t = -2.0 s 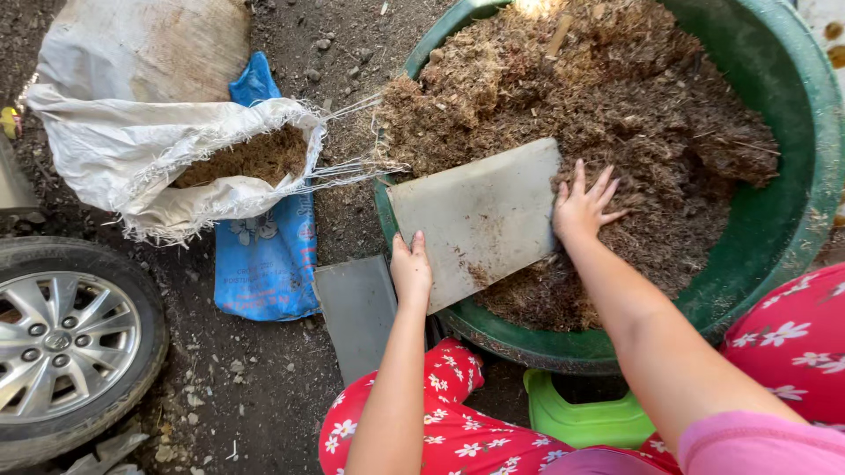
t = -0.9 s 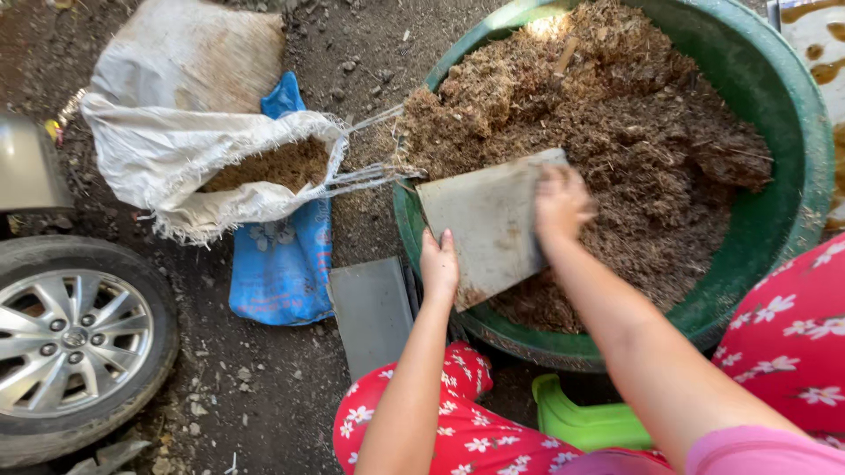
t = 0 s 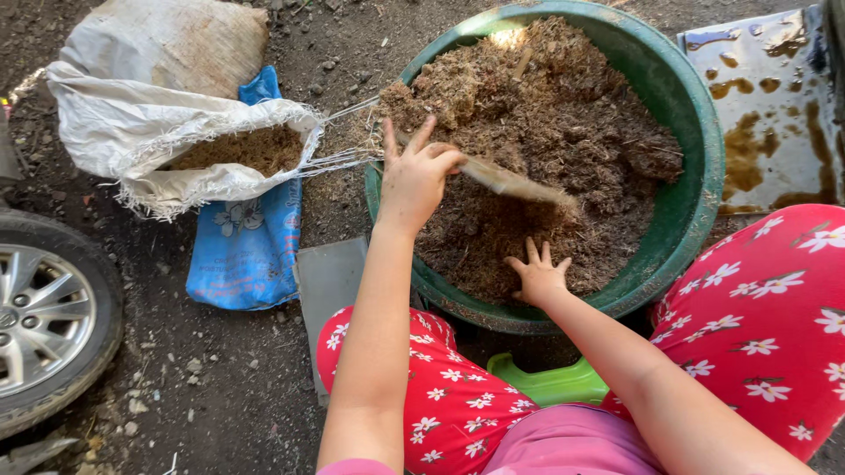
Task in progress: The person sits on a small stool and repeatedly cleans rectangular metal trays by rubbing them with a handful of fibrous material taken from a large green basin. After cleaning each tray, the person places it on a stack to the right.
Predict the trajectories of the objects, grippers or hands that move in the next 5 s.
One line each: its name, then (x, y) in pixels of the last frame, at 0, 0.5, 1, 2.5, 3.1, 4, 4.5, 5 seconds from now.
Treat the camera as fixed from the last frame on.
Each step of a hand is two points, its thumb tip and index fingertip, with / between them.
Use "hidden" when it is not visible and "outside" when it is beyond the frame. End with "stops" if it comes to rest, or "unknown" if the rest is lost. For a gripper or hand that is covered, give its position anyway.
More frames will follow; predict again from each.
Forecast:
grey rectangular metal tray: (508, 182) (447, 194) (457, 189) (455, 201) (462, 211) (455, 207) (442, 229) (405, 201)
handful of brown fibrous material: hidden hidden (540, 250) (454, 163) (535, 203) (520, 213) (536, 201) hidden
left hand: (450, 161)/(463, 161) (364, 182)/(373, 179) (398, 177)/(394, 171) (425, 196)/(409, 186) (420, 207)/(405, 197) (407, 200)/(393, 195) (373, 233)/(364, 234) (323, 212)/(316, 211)
right hand: (511, 300)/(506, 258) (500, 299)/(491, 256) (531, 272)/(538, 244) (445, 171)/(453, 168) (522, 199)/(532, 200) (509, 209)/(518, 206) (521, 207)/(520, 194) (530, 231)/(534, 206)

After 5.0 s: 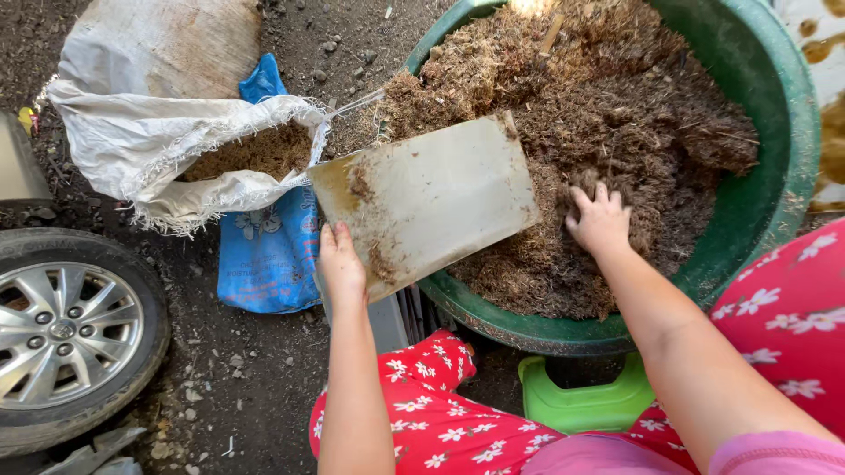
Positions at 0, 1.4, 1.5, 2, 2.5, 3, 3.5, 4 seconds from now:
grey rectangular metal tray: (426, 201) (480, 228) (481, 225) (489, 204) (497, 169) (496, 174) stops
handful of brown fibrous material: hidden hidden hidden (538, 171) (470, 160) (504, 106) (501, 133) (495, 191)
left hand: (339, 224)/(333, 219) (406, 241)/(399, 242) (407, 236)/(398, 237) (421, 210)/(425, 201) (444, 168)/(456, 157) (459, 162)/(452, 151) (449, 169)/(448, 162) (433, 172)/(445, 167)
right hand: (571, 217)/(576, 188) (561, 165)/(554, 140) (577, 180)/(575, 152) (536, 156)/(548, 137) (459, 180)/(460, 159) (487, 105)/(495, 94) (481, 129)/(487, 133) (487, 196)/(489, 189)

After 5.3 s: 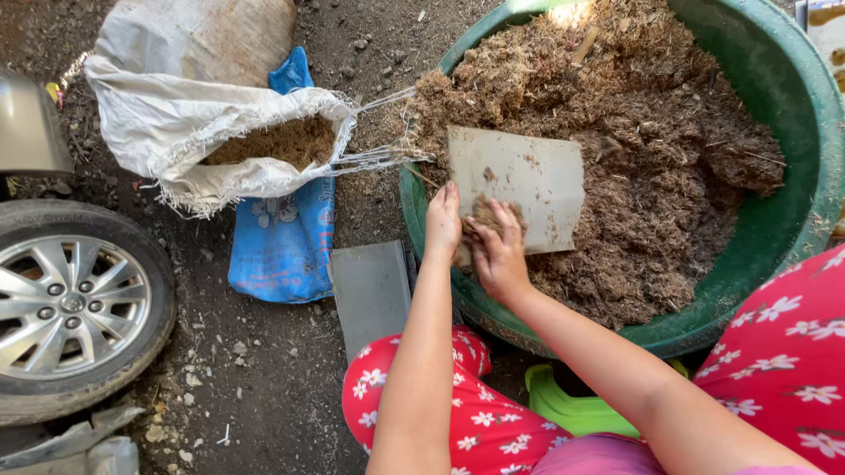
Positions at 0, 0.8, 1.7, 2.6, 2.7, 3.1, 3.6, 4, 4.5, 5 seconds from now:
grey rectangular metal tray: (515, 193) (518, 199) (532, 195) (481, 228) (474, 237) (481, 250) (488, 235) (494, 220) (511, 156) (312, 149)
handful of brown fibrous material: (494, 219) hidden (483, 119) (478, 220) (474, 223) (564, 160) (498, 249) hidden hidden hidden
left hand: (450, 182)/(456, 181) (444, 185)/(451, 192) (478, 202)/(463, 179) (420, 258)/(408, 243) (413, 267)/(403, 252) (421, 278)/(411, 272) (421, 263)/(408, 258) (424, 233)/(409, 235) (455, 142)/(450, 147) (208, 171)/(216, 171)
right hand: (477, 246)/(474, 223) (612, 236)/(616, 204) (476, 146)/(471, 121) (467, 242)/(462, 214) (456, 245)/(446, 219) (551, 173)/(557, 159) (480, 264)/(489, 236) (583, 233)/(588, 207) (579, 169)/(568, 142) (613, 168)/(601, 136)

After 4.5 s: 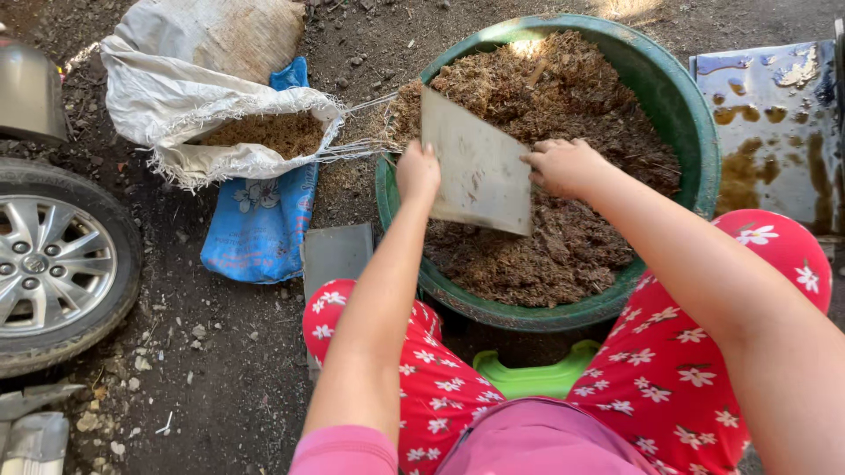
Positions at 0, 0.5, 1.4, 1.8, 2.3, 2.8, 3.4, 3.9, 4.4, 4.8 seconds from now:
grey rectangular metal tray: (477, 165) (305, 127) (326, 275) stops
brown-stained rectangular metal tray: (771, 132) (771, 132) (771, 132) (771, 132) (771, 132) (771, 132) (779, 138) outside (650, 138) (517, 152)
left hand: (429, 142)/(425, 147) (212, 130)/(219, 134) (321, 338)/(322, 343) (249, 212)/(209, 201) (398, 183)/(386, 148) (394, 191)/(384, 165) (399, 193)/(388, 165) (420, 190)/(410, 162) (429, 196)/(423, 173) (487, 182)/(477, 175)
right hand: (530, 177)/(523, 156) (557, 177)/(550, 152) (621, 189)/(621, 165) (824, 184)/(824, 166) outside (837, 226)/(830, 227) (840, 207)/(821, 221) outside unknown

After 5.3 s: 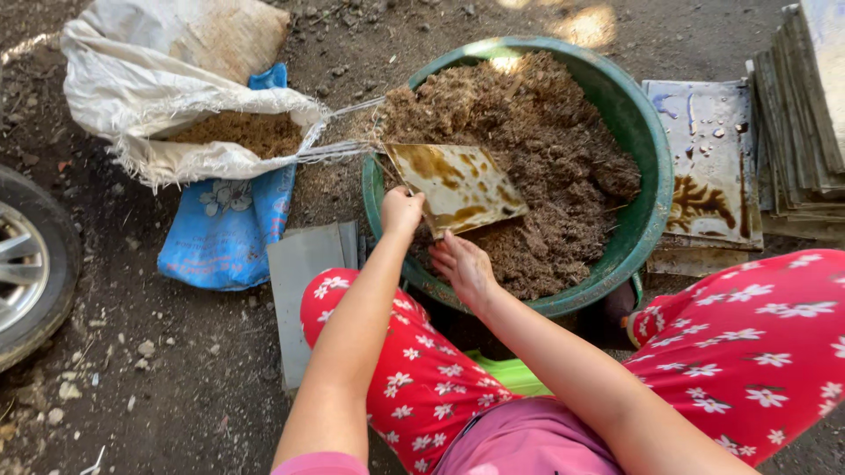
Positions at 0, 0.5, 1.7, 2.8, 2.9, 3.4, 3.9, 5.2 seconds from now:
brown-stained rectangular metal tray: (454, 187) (445, 198) (452, 192) (438, 201) (438, 200) (441, 195) (453, 187) (459, 187)
handful of brown fibrous material: hidden hidden hidden (476, 208) (498, 209) (431, 161) (502, 222) (470, 250)
left hand: (425, 190)/(418, 189) (400, 210)/(384, 202) (406, 210)/(395, 207) (389, 195)/(383, 204) (391, 193)/(385, 201) (400, 185)/(394, 198) (412, 183)/(405, 190) (418, 179)/(414, 192)
right hand: (451, 234)/(444, 234) (600, 189)/(605, 161) (554, 248)/(578, 224) (467, 212)/(479, 206) (486, 213)/(496, 206) (430, 170)/(432, 156) (493, 225)/(505, 220) (469, 258)/(479, 248)

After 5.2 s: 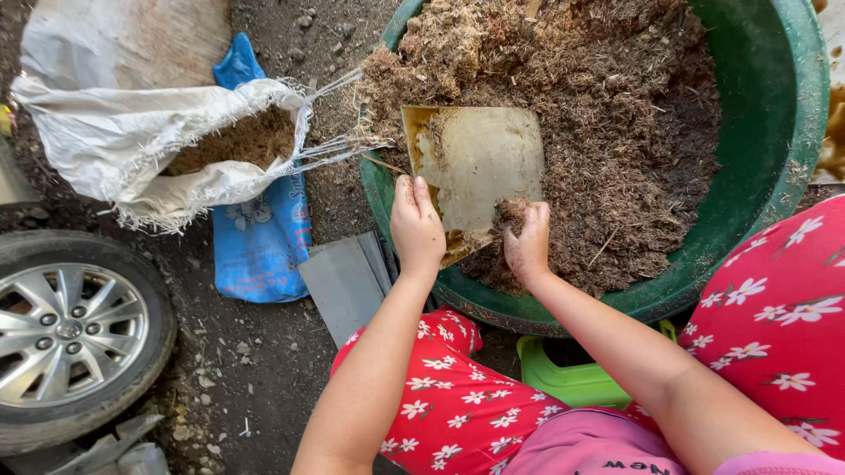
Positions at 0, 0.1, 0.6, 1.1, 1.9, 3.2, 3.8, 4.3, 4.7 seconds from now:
brown-stained rectangular metal tray: (475, 178) (478, 178) (477, 176) (476, 172) (462, 178) (464, 168) (467, 163) (468, 160) (464, 169)
handful of brown fibrous material: (512, 214) (526, 210) (517, 220) (546, 200) (563, 182) (559, 190) (539, 197) (557, 195) (519, 170)
left hand: (421, 181)/(422, 189) (425, 182)/(426, 190) (423, 179)/(420, 185) (414, 175)/(408, 172) (397, 186)/(396, 192) (398, 175)/(399, 186) (402, 168)/(401, 171) (405, 164)/(408, 169) (398, 173)/(395, 171)
right hand: (512, 224)/(522, 209) (519, 217)/(530, 202) (515, 223)/(530, 204) (555, 187)/(558, 186) (549, 194)/(553, 181) (562, 200)/(569, 181) (527, 198)/(537, 181) (529, 197)/(562, 183) (517, 150)/(532, 137)

